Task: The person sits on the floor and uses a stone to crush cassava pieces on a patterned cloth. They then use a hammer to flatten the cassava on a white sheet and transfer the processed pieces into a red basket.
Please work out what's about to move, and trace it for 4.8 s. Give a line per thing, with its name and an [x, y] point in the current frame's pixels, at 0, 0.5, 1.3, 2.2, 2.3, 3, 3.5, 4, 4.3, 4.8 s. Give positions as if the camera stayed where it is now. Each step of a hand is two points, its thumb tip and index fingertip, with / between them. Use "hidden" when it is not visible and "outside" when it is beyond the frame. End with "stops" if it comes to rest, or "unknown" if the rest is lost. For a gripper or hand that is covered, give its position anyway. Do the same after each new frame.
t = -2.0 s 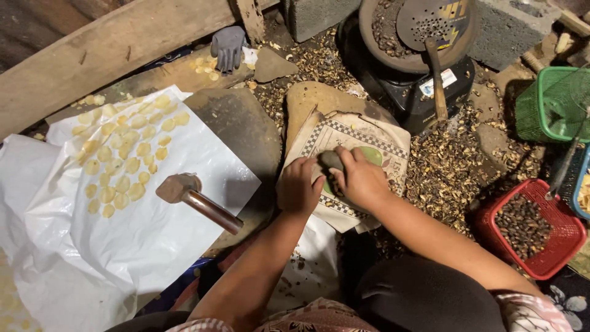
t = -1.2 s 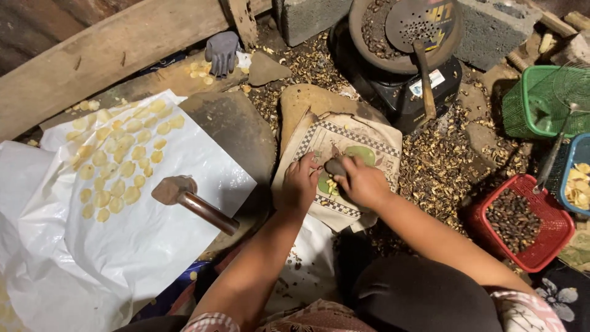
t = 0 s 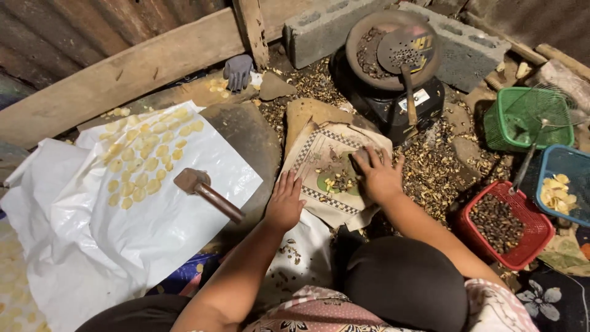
left hand: [304, 202]/[300, 177] [302, 221]/[303, 204] [329, 199]/[330, 190] [335, 197]/[328, 195] [335, 199]/[329, 195] [311, 204]/[310, 208] [324, 194]/[324, 193] [328, 192]/[330, 190] [318, 182]/[323, 178] [327, 188]/[326, 178]
right hand: [360, 174]/[354, 155] [341, 174]/[341, 170] [331, 191]/[334, 193] [333, 190]/[332, 198] [331, 189]/[335, 200] [339, 132]/[341, 132] [352, 181]/[351, 178] [359, 181]/[359, 178] [352, 183]/[352, 182] [345, 191]/[344, 189]

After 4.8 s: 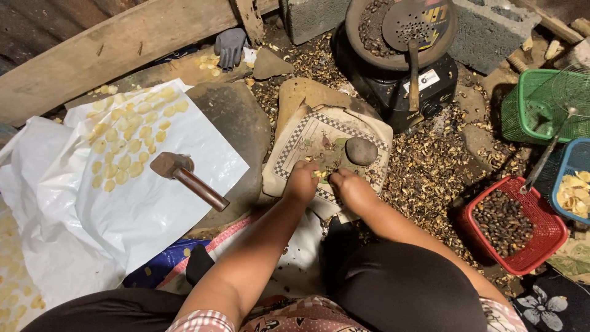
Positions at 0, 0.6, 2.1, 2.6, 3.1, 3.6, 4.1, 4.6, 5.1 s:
square-headed metal hammer: [181, 173] [181, 173] [181, 173] [181, 173] [181, 173] [180, 171] [219, 155] [190, 91] [191, 115]
handful of small yellow cassava pieces: [318, 174] [316, 177] [299, 174] [292, 193] [249, 148] [204, 159] [174, 166] [148, 173] [148, 173]
left hand: [319, 179]/[318, 169] [315, 178]/[317, 174] [300, 162]/[304, 161] [294, 182]/[296, 188] [242, 136]/[252, 146] [125, 143]/[130, 144] [132, 154]/[132, 151] [178, 128]/[179, 131] [143, 141]/[141, 130]
right hand: [335, 184]/[335, 182] [355, 170]/[351, 167] [338, 179]/[339, 176] [310, 183]/[313, 181] [327, 181]/[318, 170] [161, 181]/[180, 168] [204, 167]/[222, 163] [166, 108]/[176, 106] [171, 132]/[195, 128]

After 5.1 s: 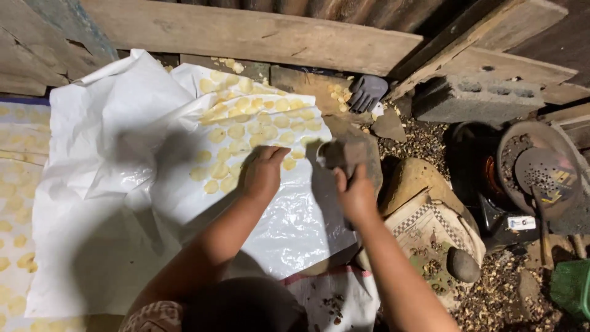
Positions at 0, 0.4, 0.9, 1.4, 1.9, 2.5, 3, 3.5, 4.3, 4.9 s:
square-headed metal hammer: [347, 160] [380, 144] [329, 148] [326, 158] [383, 159] [324, 158] [318, 163] [354, 166] [311, 177] [315, 188]
left hand: [283, 159]/[289, 149] [298, 161]/[300, 153] [267, 182]/[265, 170] [264, 176]/[265, 168] [290, 170]/[289, 169] [255, 182]/[252, 174] [261, 183]/[259, 179] [282, 183]/[278, 183] [248, 192]/[246, 189] [257, 190]/[256, 182]
right hand: [330, 173]/[347, 177] [358, 157]/[362, 153] [323, 156]/[337, 157] [316, 168]/[332, 167] [355, 175]/[354, 182] [315, 174]/[334, 169] [307, 183]/[324, 181] [332, 185]/[334, 200] [293, 193]/[310, 193] [299, 210]/[303, 209]

